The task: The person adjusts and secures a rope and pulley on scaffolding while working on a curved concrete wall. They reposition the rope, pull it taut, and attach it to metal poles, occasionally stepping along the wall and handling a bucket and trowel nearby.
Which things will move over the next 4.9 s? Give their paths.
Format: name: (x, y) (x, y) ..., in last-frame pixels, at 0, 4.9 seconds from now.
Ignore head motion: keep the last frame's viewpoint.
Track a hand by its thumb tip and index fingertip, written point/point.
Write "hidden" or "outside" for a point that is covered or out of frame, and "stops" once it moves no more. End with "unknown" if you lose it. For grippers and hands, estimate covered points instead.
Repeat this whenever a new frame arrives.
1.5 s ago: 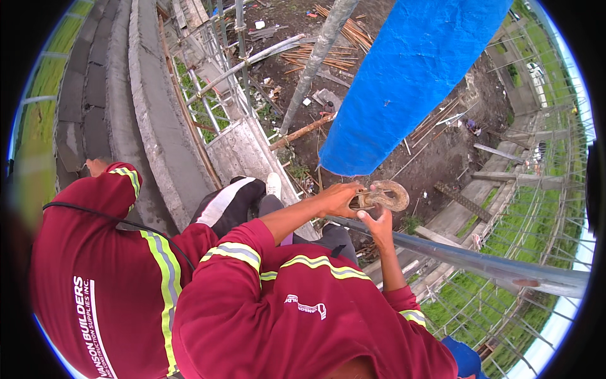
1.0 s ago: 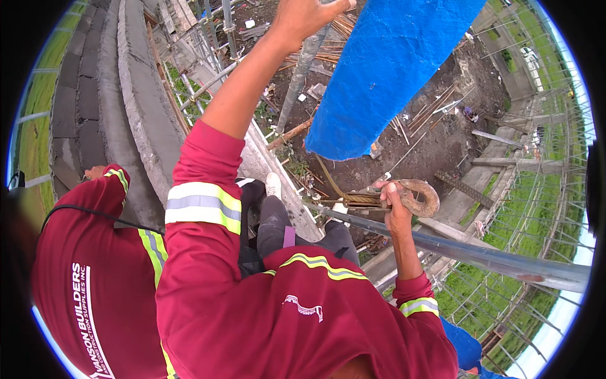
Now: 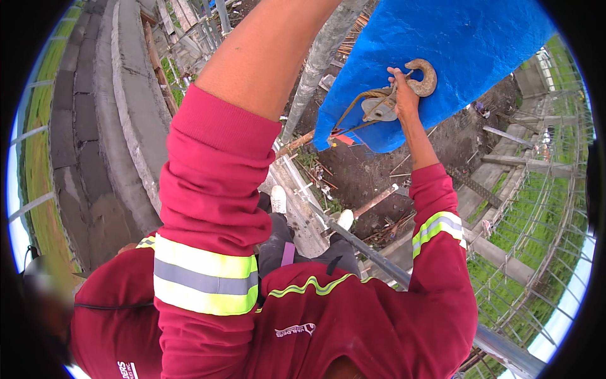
metal hook pulley with rope: (390, 99) (408, 130)
right hand: (396, 70)/(393, 72) (402, 108)/(395, 118)

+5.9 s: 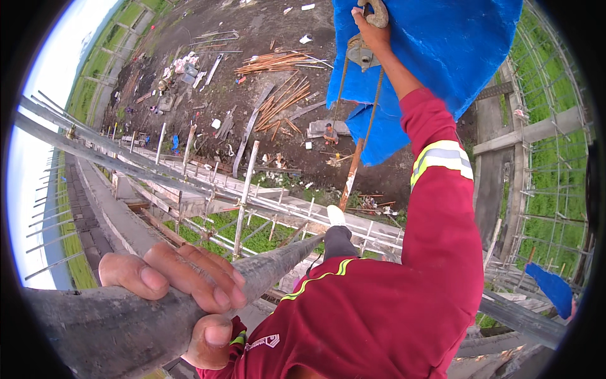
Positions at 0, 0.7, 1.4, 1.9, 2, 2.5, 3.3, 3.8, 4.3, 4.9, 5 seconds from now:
metal hook pulley with rope: (365, 45) (306, 57) (269, 163) (283, 178) (286, 174) (278, 188) (253, 206) (251, 229) (173, 281) (185, 321) (196, 319)
left hand: (223, 318)/(134, 267) (233, 327)/(133, 275) (345, 249)/(326, 191) (371, 235)/(352, 178) (371, 238)/(351, 180) (254, 235)/(219, 190) (275, 227)/(257, 209) (267, 247)/(250, 234) (181, 285)/(173, 284) (183, 319)/(181, 322) (190, 318)/(191, 320)
right hand: (352, 8)/outside (281, 38)/(286, 29) (243, 141)/(257, 150) (264, 155)/(279, 163) (268, 155)/(283, 163) (261, 169)/(270, 181) (258, 208)/(261, 190) (343, 238)/(322, 155) (343, 172)/(334, 131) (405, 77)/(383, 70) (418, 67)/(396, 62)

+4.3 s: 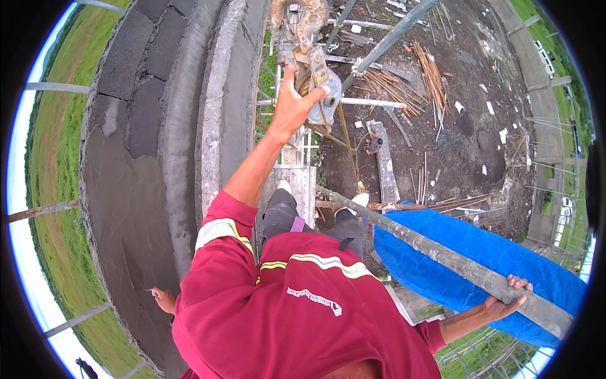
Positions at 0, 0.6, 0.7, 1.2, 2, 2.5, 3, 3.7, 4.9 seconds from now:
metal hook pulley with rope: (314, 71) (183, 81) (190, 92) (190, 82) (198, 105) hidden hidden hidden hidden
left hand: (324, 92)/(298, 66) (198, 79)/(187, 75) (199, 86)/(192, 86) (195, 80)/(188, 84) (201, 102)/(205, 105) (236, 76)/(217, 66) (238, 70)/(214, 61) (234, 70)/(212, 60) (236, 56)/(213, 45)
right hand: (523, 299)/(527, 284) (532, 300)/(532, 287) (532, 301)/(531, 287) (534, 306)/(536, 293) (540, 310)/(536, 301) (540, 309)/(532, 300) (536, 316)/(528, 308) outside/(490, 4) (512, 30)/(511, 29)

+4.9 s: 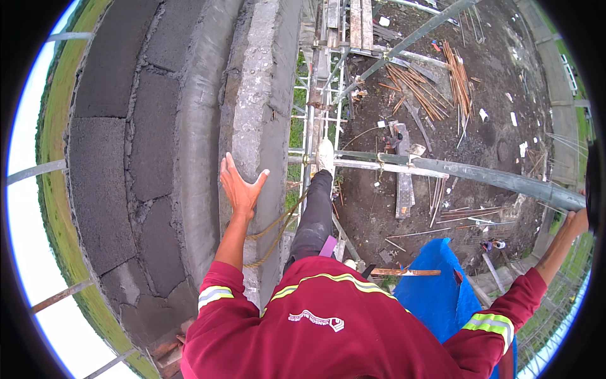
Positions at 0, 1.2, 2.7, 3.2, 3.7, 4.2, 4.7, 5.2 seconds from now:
metal hook pulley with rope: hidden hidden hidden (236, 257) (236, 257) (230, 251) (226, 252) (224, 253)
left hand: (264, 167)/(226, 148) (278, 17)/(247, 12) (514, 45)/(516, 50) unknown
right hand: (590, 197)/(590, 191) (578, 260)/(576, 256) (583, 202)/(580, 208) (544, 183)/(543, 207) (211, 221)/(228, 205) (221, 220)/(233, 215) (218, 224)/(226, 222) (215, 225)/(224, 229)

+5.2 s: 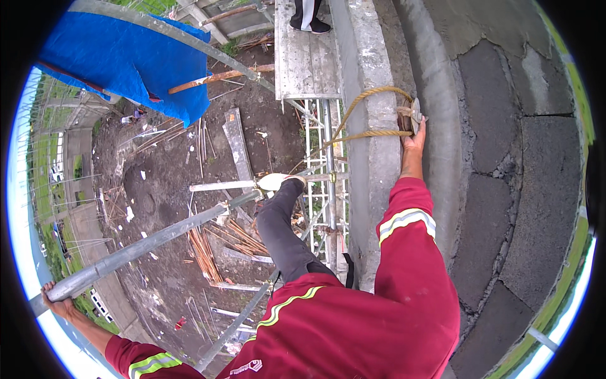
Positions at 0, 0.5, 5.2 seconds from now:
left hand: (42, 290)/(43, 285) (42, 289)/(43, 284) (41, 276)/(43, 271)
right hand: (423, 117)/(413, 110) (415, 107)/(407, 104) unknown

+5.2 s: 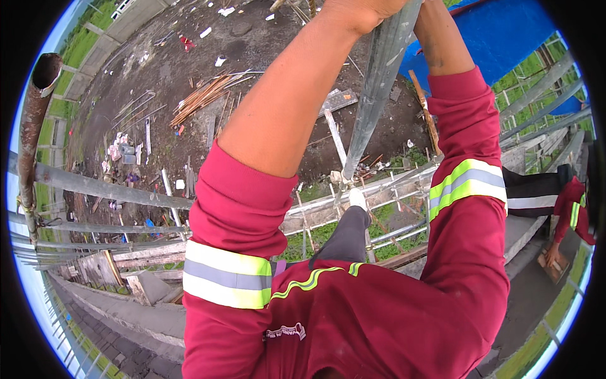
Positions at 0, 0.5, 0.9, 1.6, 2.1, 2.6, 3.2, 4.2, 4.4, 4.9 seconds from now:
metal hook pulley with rope: hidden (344, 72) (338, 90) (342, 82) (343, 98) (254, 213) (220, 220) (221, 214) (218, 208) (204, 131)
left hand: outside outside outside (346, 105)/(326, 73) (333, 105)/(320, 91) (248, 223)/(243, 212) (216, 229)/(212, 220) (223, 229)/(216, 224) (214, 231)/(205, 216) (109, 164)/(106, 163)

